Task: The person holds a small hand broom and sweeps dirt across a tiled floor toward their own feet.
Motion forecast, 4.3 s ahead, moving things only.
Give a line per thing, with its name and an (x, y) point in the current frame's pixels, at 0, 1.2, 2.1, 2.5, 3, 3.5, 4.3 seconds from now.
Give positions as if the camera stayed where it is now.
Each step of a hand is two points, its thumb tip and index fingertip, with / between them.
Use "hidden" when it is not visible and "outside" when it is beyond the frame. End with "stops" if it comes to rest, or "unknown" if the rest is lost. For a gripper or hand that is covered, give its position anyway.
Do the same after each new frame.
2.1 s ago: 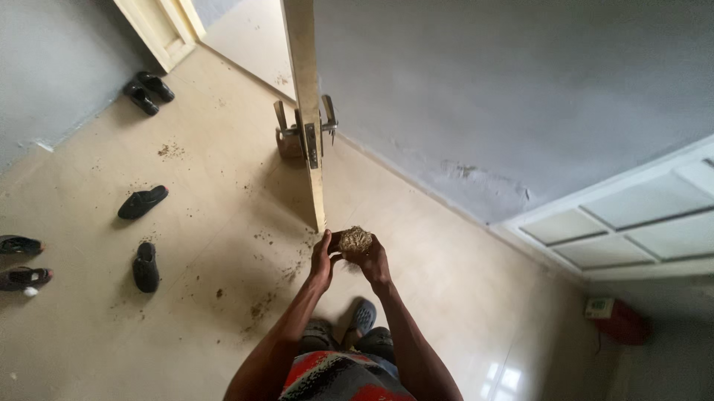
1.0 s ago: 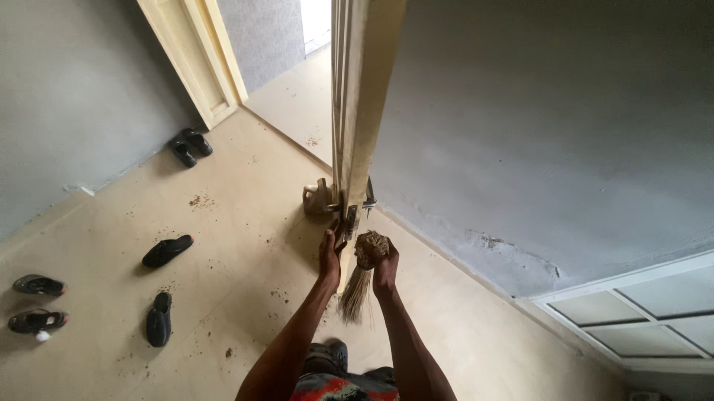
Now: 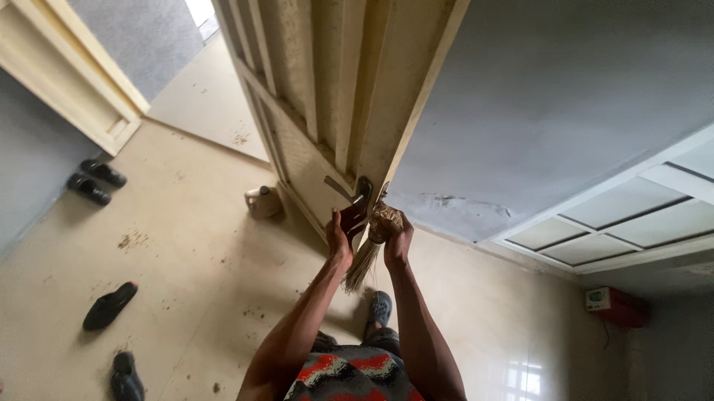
straw hand broom: (373, 243) (435, 171) (437, 161) (432, 169) (417, 195) (396, 247) (392, 324)
cream panelled door with lever handle: (329, 111) (361, 57) (357, 53) (359, 64) (353, 197) stops
left hand: (334, 210)/(353, 209) (392, 142)/(392, 137) (401, 130)/(398, 130) (400, 132)/(396, 131) (379, 172)/(392, 167) (389, 242)/(389, 241) (394, 358)/(390, 351)
right hand: (390, 221)/(400, 212) (446, 149)/(442, 139) (448, 139)/(447, 124) (446, 143)/(443, 132) (432, 176)/(428, 164) (394, 257)/(398, 235) (400, 347)/(386, 344)

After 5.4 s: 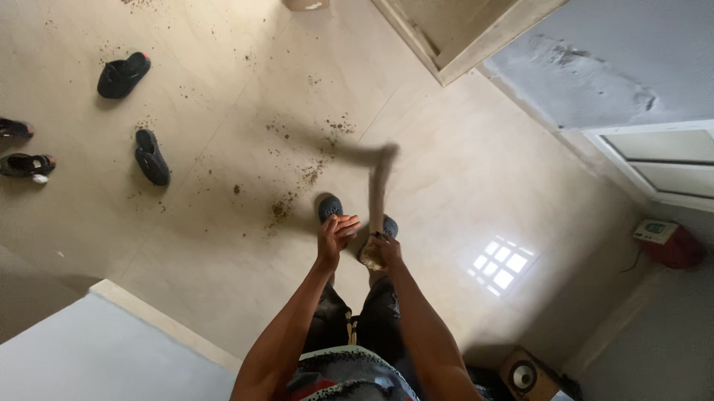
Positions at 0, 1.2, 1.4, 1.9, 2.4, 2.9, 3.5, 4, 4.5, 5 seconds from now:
straw hand broom: (377, 209) (369, 189) (353, 182) (355, 184) (365, 170) (351, 161) (360, 146) (360, 122) (350, 141) (364, 112)
left hand: (332, 215)/(348, 216) (308, 200)/(326, 204) (307, 200)/(324, 203) (302, 196)/(321, 199) (302, 198)/(319, 201) (300, 195)/(320, 198) (304, 190)/(323, 193) (310, 179)/(326, 183) (305, 174)/(323, 178) (304, 168)/(321, 171)
right hand: (371, 235)/(370, 231) (360, 228)/(367, 218) (348, 218)/(356, 210) (350, 221)/(357, 211) (357, 206)/(360, 202) (355, 205)/(361, 200) (364, 191)/(370, 187) (363, 167)/(368, 159) (355, 184)/(362, 180) (360, 148)/(362, 146)

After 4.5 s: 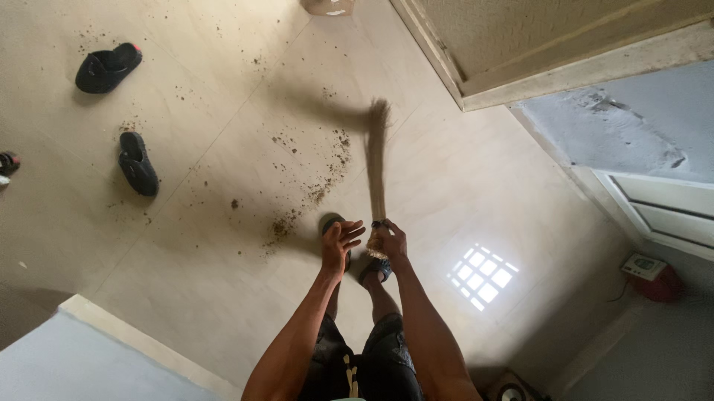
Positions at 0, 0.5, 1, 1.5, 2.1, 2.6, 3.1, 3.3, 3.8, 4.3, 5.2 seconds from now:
straw hand broom: (377, 178) (394, 147) (371, 174) (358, 205) (342, 276) (319, 378) outside outside outside outside (242, 374)
left hand: (336, 223)/(352, 224) (335, 215)/(350, 216) (330, 226)/(348, 226) (339, 254)/(343, 250) (345, 311)/(340, 283) outside/(326, 391) outside outside outside outside outside
right hand: (381, 227)/(386, 220) (387, 186)/(387, 182) (375, 221)/(379, 213) (373, 260)/(366, 248) (363, 357)/(351, 334) outside outside outside outside outside outside/(289, 393)

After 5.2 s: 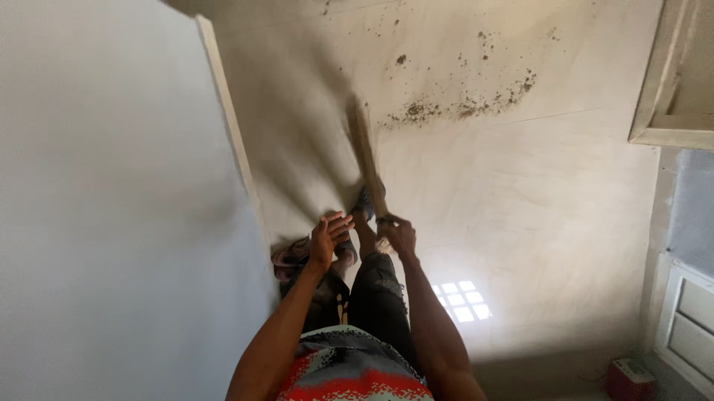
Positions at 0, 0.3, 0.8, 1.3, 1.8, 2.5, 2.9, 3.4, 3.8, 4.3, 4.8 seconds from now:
straw hand broom: (367, 169) (351, 182) (352, 155) (360, 142) (326, 138) (312, 121) (316, 106) (329, 102) (284, 107) (317, 85) (307, 78)
left hand: (321, 217)/(340, 212) (331, 206)/(349, 201) (321, 193)/(340, 191) (298, 168)/(320, 174) (269, 147)/(294, 154) (254, 140)/(281, 147) (251, 136)/(280, 144) (248, 133)/(276, 141) (254, 130)/(280, 139) (243, 125)/(272, 134) (227, 117)/(256, 125)
right hand: (380, 231)/(387, 215) (368, 231)/(375, 218) (370, 213)/(375, 202) (353, 199)/(363, 189) (322, 194)/(334, 185) (306, 178)/(316, 169) (308, 168)/(314, 162) (320, 153)/(332, 146) (290, 164)/(300, 153) (307, 142)/(321, 132) (303, 135)/(314, 126)

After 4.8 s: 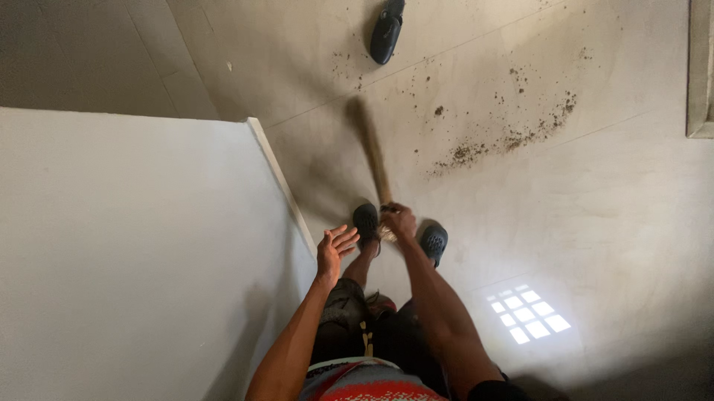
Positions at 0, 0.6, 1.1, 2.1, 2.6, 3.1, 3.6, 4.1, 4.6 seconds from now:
straw hand broom: (374, 165) (341, 178) (346, 152) (328, 136) (346, 126) (357, 115) (319, 114) (341, 90) (351, 103)
left hand: (326, 231)/(345, 226) (311, 224)/(332, 218) (305, 202)/(326, 197) (298, 157)/(321, 160) (302, 146)/(325, 151) (300, 140)/(323, 145) (298, 123)/(322, 133) (284, 93)/(311, 108) (287, 74)/(316, 92)
right hand: (382, 218)/(387, 206) (361, 224)/(367, 210) (364, 207)/(371, 196) (343, 191)/(348, 181) (362, 190)/(366, 175) (365, 164)/(373, 156) (337, 165)/(342, 154) (347, 141)/(355, 136) (350, 150)/(363, 142)

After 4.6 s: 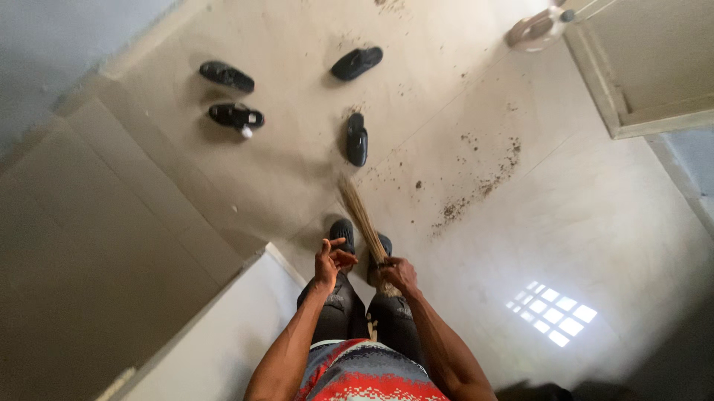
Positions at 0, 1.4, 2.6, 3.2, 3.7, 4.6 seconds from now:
straw hand broom: (367, 232) (476, 233) (496, 274) (435, 292) (392, 284) (397, 270)
left hand: (324, 240)/(344, 240) (457, 267)/(450, 245) (455, 305)/(456, 284) (402, 243)/(402, 249) (401, 221)/(399, 231) (402, 229)/(399, 238)
right hand: (381, 270)/(387, 257) (446, 285)/(457, 278) (447, 326)/(448, 310) (404, 312)/(405, 307) (369, 296)/(369, 294) (370, 287)/(370, 285)

